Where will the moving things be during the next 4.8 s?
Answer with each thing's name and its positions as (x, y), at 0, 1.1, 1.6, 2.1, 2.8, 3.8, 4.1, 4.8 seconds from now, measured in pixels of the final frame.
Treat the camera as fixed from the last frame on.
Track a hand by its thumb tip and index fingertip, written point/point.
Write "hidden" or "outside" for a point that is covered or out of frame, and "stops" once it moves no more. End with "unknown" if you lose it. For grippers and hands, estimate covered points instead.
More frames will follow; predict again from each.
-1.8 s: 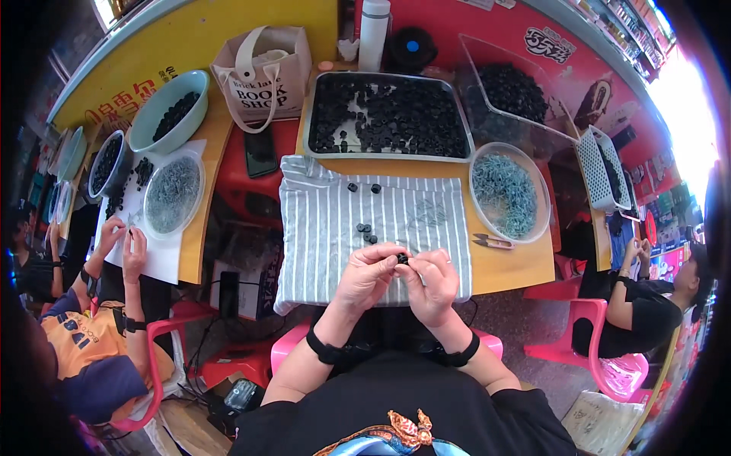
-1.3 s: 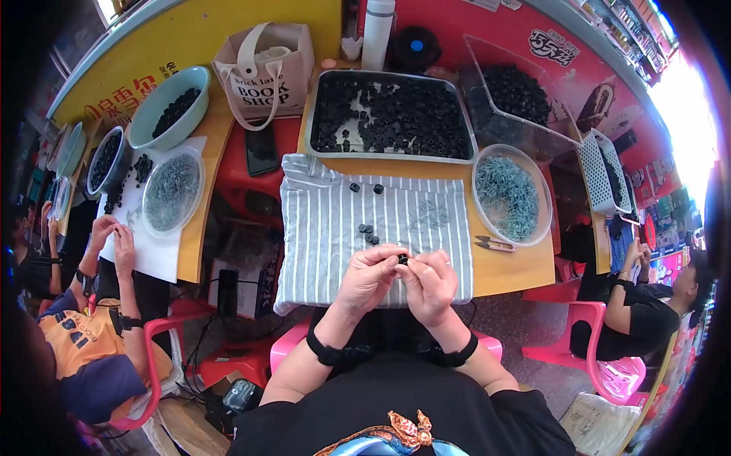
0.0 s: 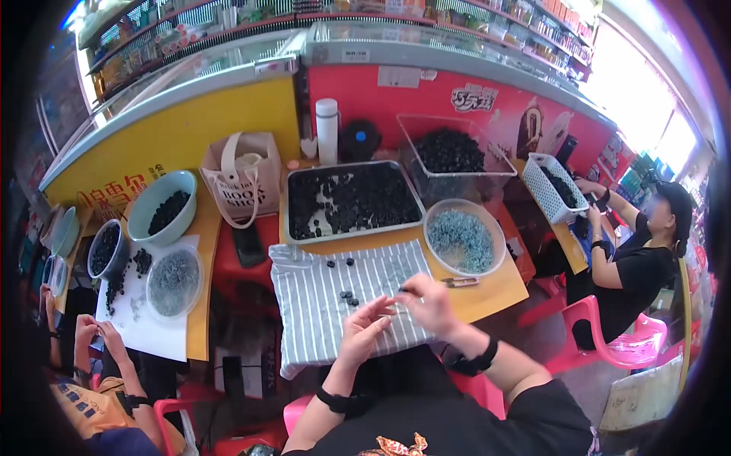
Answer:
round black plastic cap: (349, 262) (351, 259) (373, 282) (398, 307) stops
small dark plastic insert: (349, 294) (349, 294) (349, 294) (349, 294) (349, 294) (349, 294) (349, 294) (365, 295)
left hand: (386, 320)/(385, 296) (407, 324)/(408, 330) (402, 320)/(404, 323) (396, 322)/(400, 326) (391, 315)/(396, 314) (388, 303)/(387, 302) (379, 300)/(377, 294) (349, 297)/(349, 293)
right hand: (401, 297)/(405, 290) (360, 258)/(355, 253) (402, 305)/(399, 301) (386, 282)/(385, 280) (406, 294)/(404, 292) (400, 300)/(397, 299) (404, 305)/(403, 302) (409, 305)/(408, 303)

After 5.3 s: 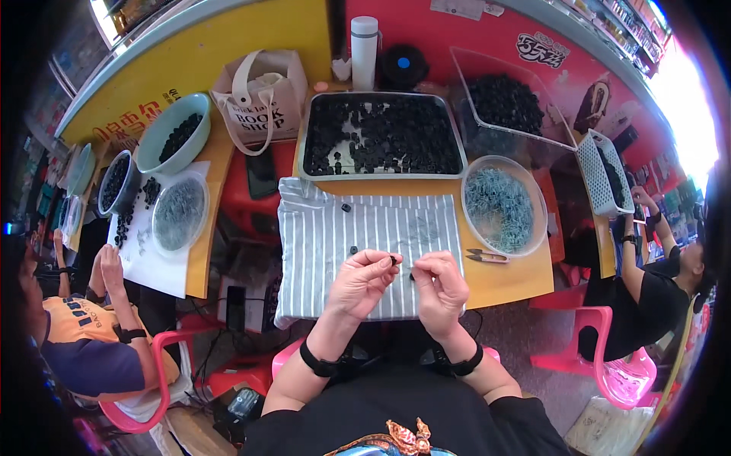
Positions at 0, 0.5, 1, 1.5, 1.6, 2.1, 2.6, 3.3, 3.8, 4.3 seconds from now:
small dark plastic insert: (393, 260) (406, 267) (404, 265) (403, 268) (403, 269) (438, 276) (435, 275) (415, 275) stops
left hand: (383, 261)/(385, 256) (394, 265)/(397, 263) (392, 264)/(395, 263) (393, 265)/(396, 263) (393, 263)/(399, 259) (408, 279)/(405, 265) (411, 302)/(420, 292) (394, 269)/(404, 260) stops
right hand: (416, 268)/(417, 265) (411, 269)/(414, 267) (408, 279)/(404, 274) (404, 277)/(409, 266) (407, 276)/(411, 264) (435, 283)/(436, 272) (438, 282)/(439, 273) (417, 283)/(419, 272) (416, 280)/(416, 271) (411, 280)/(416, 275)

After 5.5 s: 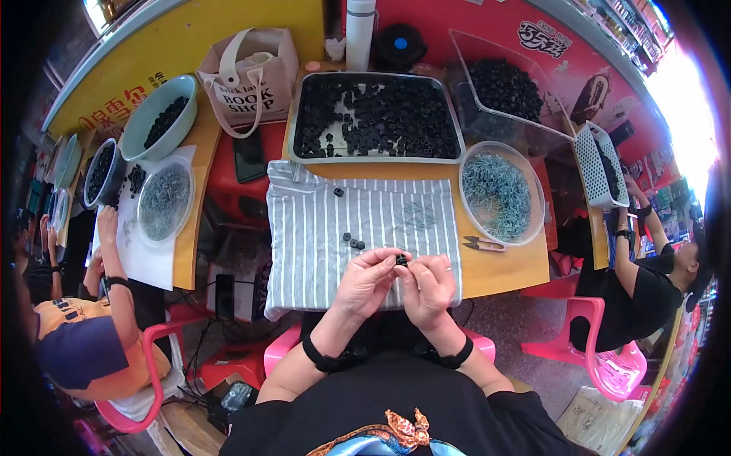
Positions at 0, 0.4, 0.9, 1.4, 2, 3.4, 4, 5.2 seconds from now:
round black plastic cap: (338, 192) (338, 192) (338, 192) (338, 192) (338, 192) (346, 193) hidden (418, 241)
left hand: (388, 259)/(398, 251) (389, 259)/(400, 253) (390, 269)/(396, 249) (395, 264)/(394, 240) (408, 273)/(414, 266) (426, 294)/(433, 293) (422, 295)/(430, 293) (388, 255)/(392, 249)
right hand: (400, 267)/(409, 267) (399, 268)/(406, 266) (396, 262)/(407, 258) (401, 263)/(405, 249) (468, 146)/(470, 133) (351, 196)/(344, 190) (415, 247)/(412, 244) (428, 268)/(426, 265)

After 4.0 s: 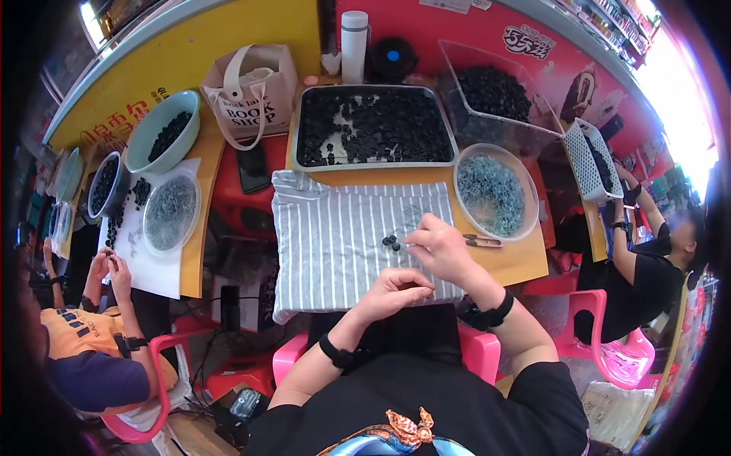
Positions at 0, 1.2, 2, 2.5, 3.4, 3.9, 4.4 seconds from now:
round black plastic cap: hidden (418, 241) (418, 241) (418, 241) (418, 241) (417, 248) (417, 255)
small dark plastic insert: (396, 246) hidden (408, 258) (410, 258) (441, 250) (440, 256) (439, 259)
left hand: (425, 293)/(432, 290) (391, 256)/(394, 250) (399, 256)/(409, 250) (402, 257)/(410, 251) (409, 255)/(411, 245) (416, 265)/(421, 253) (409, 255)/(418, 245)
right hand: (416, 247)/(413, 244) (429, 267)/(427, 264) (423, 256)/(424, 250) (415, 256)/(416, 251) (440, 257)/(442, 246) (439, 261)/(441, 253) (438, 263)/(445, 252)

